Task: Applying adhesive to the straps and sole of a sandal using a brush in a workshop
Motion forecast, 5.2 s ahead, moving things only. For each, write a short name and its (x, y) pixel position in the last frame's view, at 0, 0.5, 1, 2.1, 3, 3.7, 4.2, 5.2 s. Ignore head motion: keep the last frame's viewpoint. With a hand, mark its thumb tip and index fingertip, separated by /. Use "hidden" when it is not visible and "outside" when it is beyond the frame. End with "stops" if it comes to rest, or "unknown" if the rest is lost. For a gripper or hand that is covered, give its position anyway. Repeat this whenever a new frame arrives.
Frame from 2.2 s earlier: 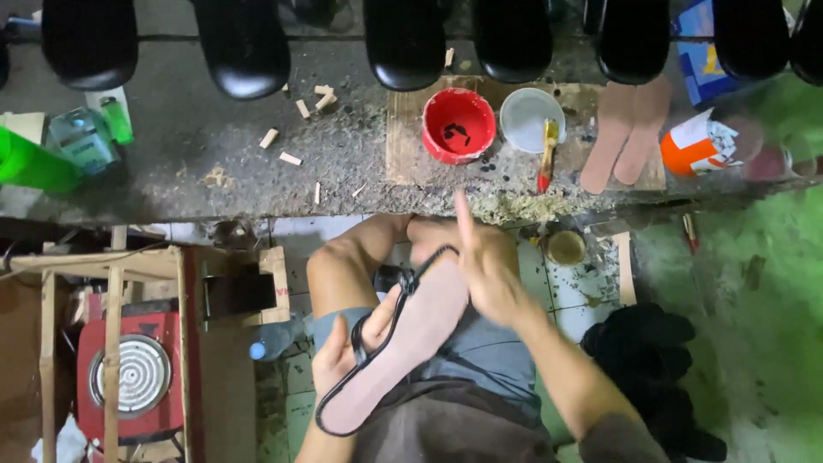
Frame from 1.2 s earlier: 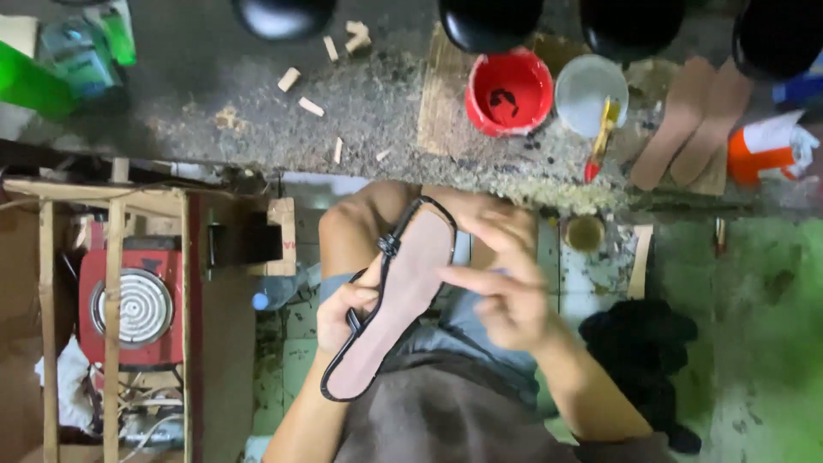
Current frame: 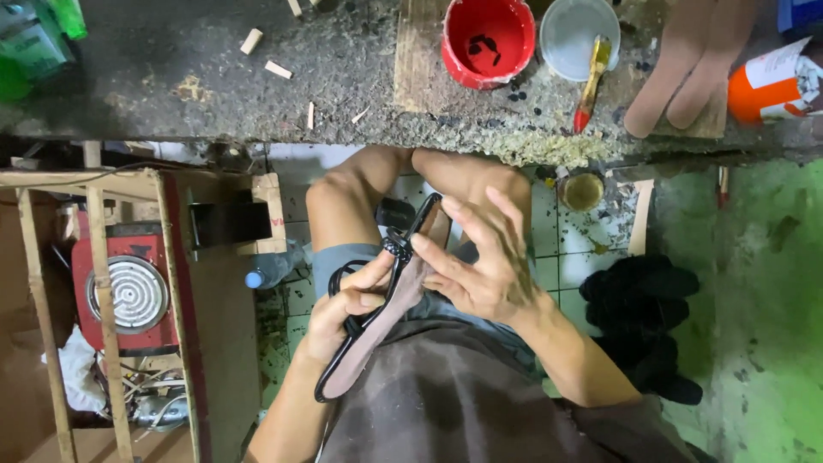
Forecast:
black strappy sandal with tan sole: (390, 302) (368, 279) (361, 284) (379, 306) (383, 308) (385, 306) (360, 278) (385, 285)
left hand: (366, 307)/(390, 252) (339, 265)/(365, 218) (322, 267)/(350, 217) (350, 294)/(382, 238) (358, 294)/(391, 236) (360, 291)/(396, 240) (311, 244)/(372, 222) (342, 261)/(389, 225)
right hand: (427, 282)/(412, 243) (476, 77)/(463, 54) (462, 184)/(431, 171) (420, 299)/(399, 266) (430, 302)/(408, 267) (423, 299)/(406, 270) (486, 64)/(475, 38) (422, 311)/(397, 274)

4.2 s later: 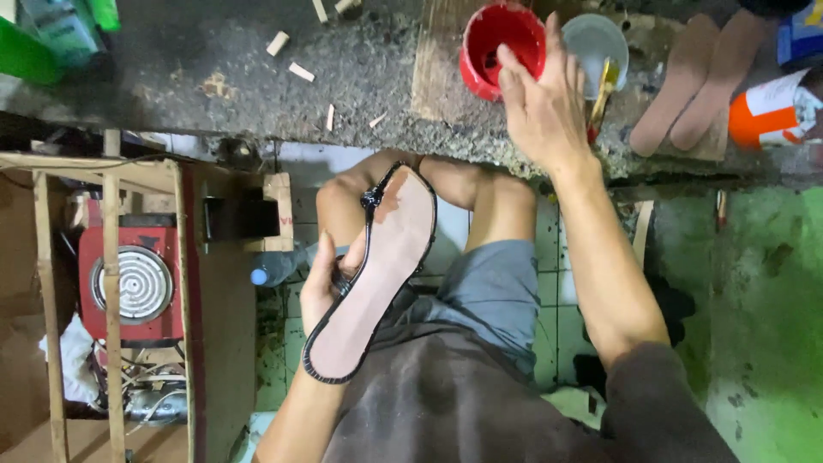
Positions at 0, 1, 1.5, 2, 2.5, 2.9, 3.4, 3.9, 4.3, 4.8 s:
black strappy sandal with tan sole: (375, 273) (399, 281) (407, 279) (406, 270) (389, 264) (379, 235) (409, 240) (414, 247) (420, 236) (418, 230)
left hand: (331, 236)/(390, 220) (361, 254)/(406, 223) (375, 251)/(418, 218) (383, 251)/(422, 223) (362, 238)/(399, 213) (324, 234)/(370, 203) (355, 232)/(395, 198) (367, 243)/(407, 208) stops
right hand: (509, 76)/(498, 52) (438, 306)/(414, 270) (428, 291)/(415, 260) (434, 314)/(425, 276) (418, 303)/(419, 276) (509, 54)/(533, 21) (428, 253)/(411, 213) (425, 275)/(406, 226) (434, 319)/(406, 273) (418, 309)/(403, 276)

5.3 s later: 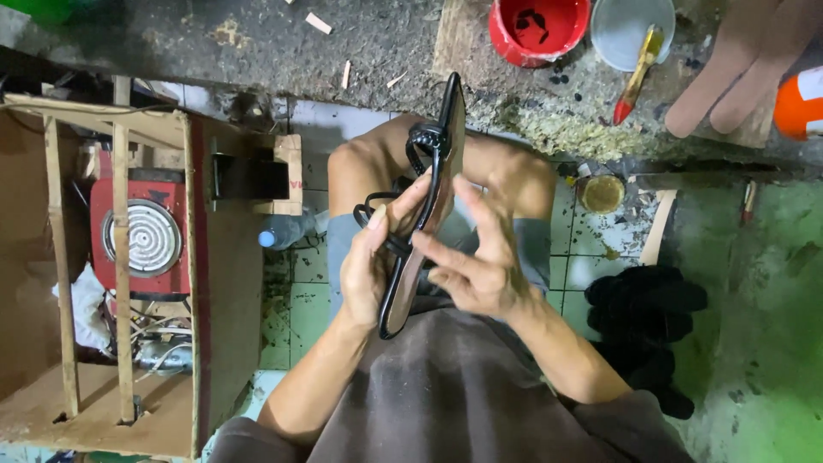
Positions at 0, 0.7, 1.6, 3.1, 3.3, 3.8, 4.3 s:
black strappy sandal with tan sole: (427, 208) (426, 230) (419, 207) (414, 177) (421, 186) (423, 188) (402, 174)
left hand: (376, 217)/(423, 180) (383, 219)/(427, 192) (385, 225)/(406, 171) (360, 195)/(392, 149) (370, 202)/(403, 153) (374, 204)/(408, 162) (327, 188)/(371, 158)
right hand: (433, 280)/(414, 243) (458, 236)/(442, 195) (441, 287)/(477, 227) (409, 277)/(396, 233) (407, 268)/(400, 221) (408, 277)/(397, 240) (530, 65)/(519, 33)

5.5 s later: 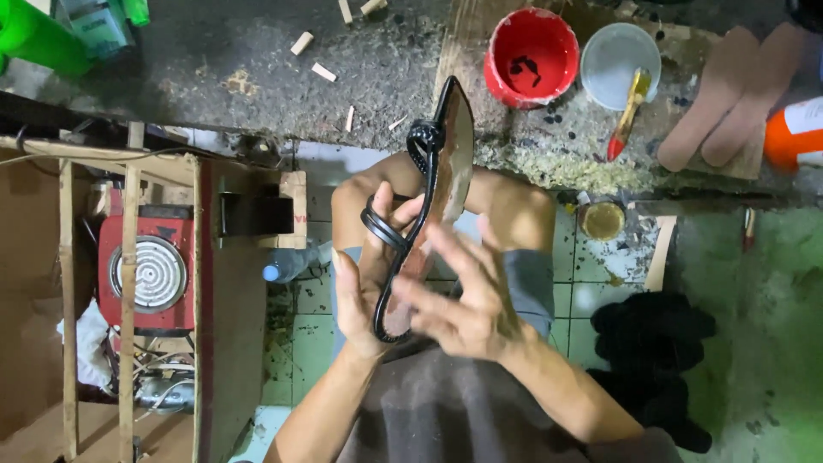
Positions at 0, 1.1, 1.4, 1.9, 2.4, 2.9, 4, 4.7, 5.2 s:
black strappy sandal with tan sole: (427, 212) (432, 213) (435, 218) (440, 220) (433, 213) (384, 219) (443, 239) (452, 288) (448, 283)
left hand: (340, 257)/(391, 192) (357, 274)/(390, 195) (340, 263)/(389, 193) (341, 259)/(391, 192) (338, 252)/(388, 190) (295, 249)/(351, 192) (359, 248)/(408, 199) (410, 225)/(463, 238) (419, 217)/(462, 238)
right hand: (418, 332)/(395, 291) (429, 298)/(415, 265) (425, 326)/(406, 286) (423, 325)/(413, 264) (407, 331)/(391, 289) (531, 60)/(518, 63) (421, 366)/(393, 311) (430, 358)/(403, 299) (417, 346)/(398, 297)

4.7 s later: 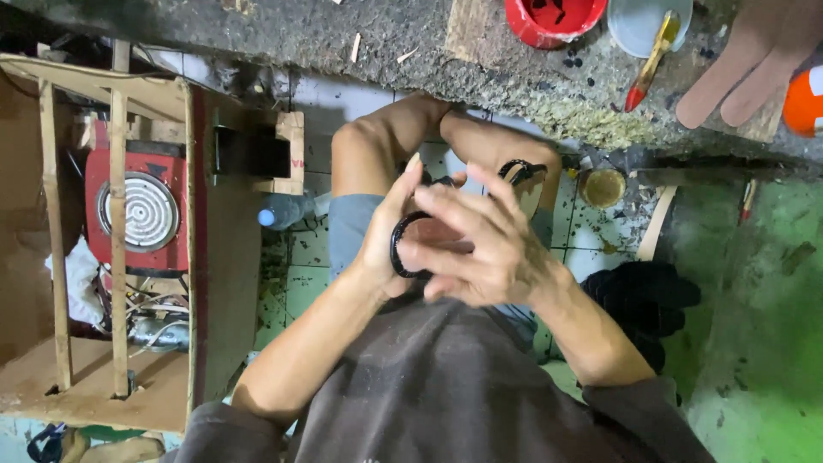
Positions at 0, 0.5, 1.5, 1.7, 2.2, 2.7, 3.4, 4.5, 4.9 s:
black strappy sandal with tan sole: (457, 231) (452, 227) (427, 199) (443, 161) (311, 191) (373, 230) (420, 259) stops
left hand: (418, 162)/(470, 182) (427, 156)/(469, 183) (371, 145)/(425, 169) (353, 168)/(390, 163) (246, 172)/(269, 175) (336, 206)/(323, 226) (395, 254)/(360, 270) (406, 251)/(378, 274) (410, 237)/(381, 262)
right hand: (433, 294)/(407, 236) (419, 283)/(402, 234) (511, 196)/(522, 172) (534, 172)/(535, 177) (508, 86)/(537, 28) (574, 63)/(552, 43) (450, 248)/(439, 185) (447, 236)/(457, 178) (445, 247)/(439, 183)

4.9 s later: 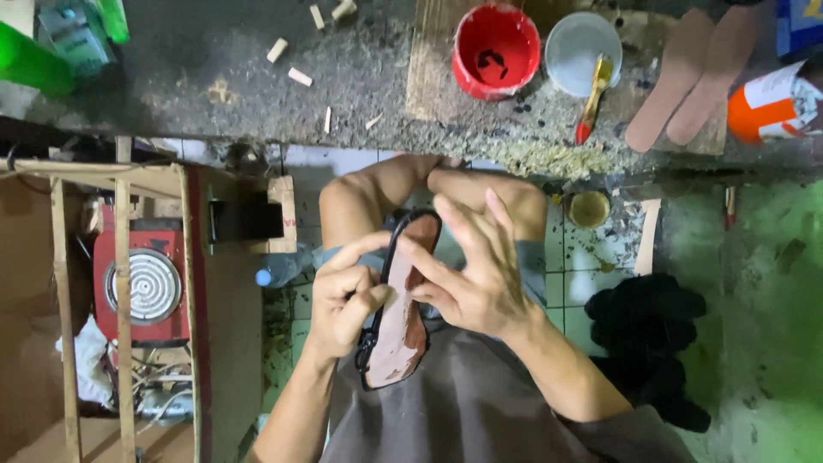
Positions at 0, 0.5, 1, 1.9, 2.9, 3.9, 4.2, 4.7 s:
black strappy sandal with tan sole: (400, 301) (394, 295) (352, 281) (403, 312) (407, 305) (403, 302) (399, 307) (426, 272)
left hand: (387, 284)/(363, 311) (385, 276)/(364, 301) (327, 222)/(330, 248) (372, 268)/(374, 286) (387, 275)/(384, 296) (387, 266)/(385, 282) (379, 247)/(409, 234) (381, 261)/(401, 269)
right hand: (415, 291)/(401, 235) (411, 268)/(399, 224) (494, 51)/(503, 27) (436, 274)/(422, 227) (434, 265)/(425, 226) (430, 295)/(412, 250) (458, 228)/(447, 208) (478, 205)/(472, 208)

